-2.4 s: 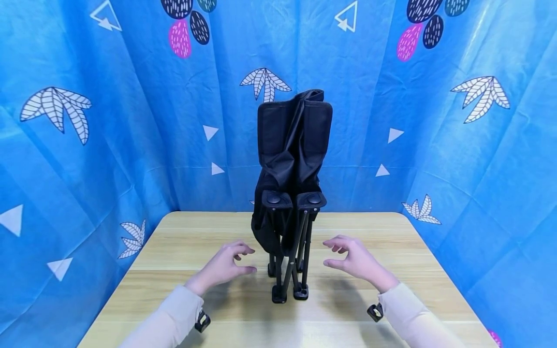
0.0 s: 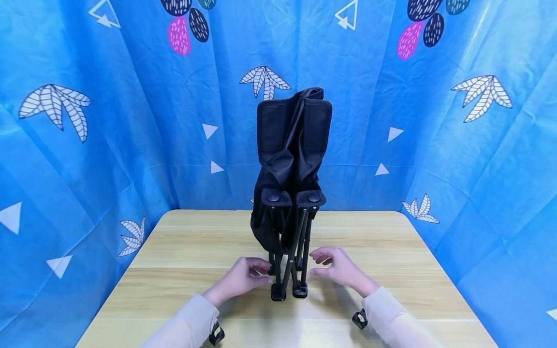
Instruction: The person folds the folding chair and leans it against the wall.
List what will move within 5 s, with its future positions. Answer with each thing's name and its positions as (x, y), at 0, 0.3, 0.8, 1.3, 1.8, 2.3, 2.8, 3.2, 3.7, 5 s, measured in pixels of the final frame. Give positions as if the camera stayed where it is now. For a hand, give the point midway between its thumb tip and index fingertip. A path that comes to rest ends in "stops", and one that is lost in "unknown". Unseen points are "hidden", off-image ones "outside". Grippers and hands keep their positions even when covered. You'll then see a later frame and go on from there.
black folding chair: (292, 189) (292, 189) (292, 189) (292, 189) (291, 187) (292, 185) (293, 179) (293, 175) (293, 171) (292, 163)
left hand: (268, 275) (272, 278) (277, 281) (279, 282) (280, 282) (282, 277) (283, 269) (283, 263) (283, 257) (283, 244)
right hand: (307, 265) (306, 265) (302, 269) (299, 268) (299, 268) (300, 265) (300, 258) (300, 253) (299, 248) (298, 234)

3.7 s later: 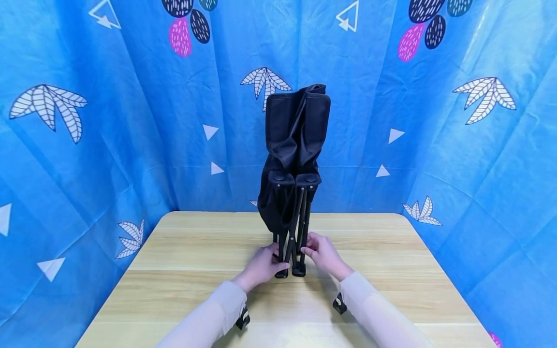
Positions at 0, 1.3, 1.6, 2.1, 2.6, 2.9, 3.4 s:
black folding chair: (293, 173) (293, 165) (292, 163) (291, 161) (292, 158) stops
left hand: (284, 260) (284, 247) (283, 245) (284, 240) (283, 236) stops
right hand: (299, 251) (299, 237) (299, 234) (298, 231) (297, 227) stops

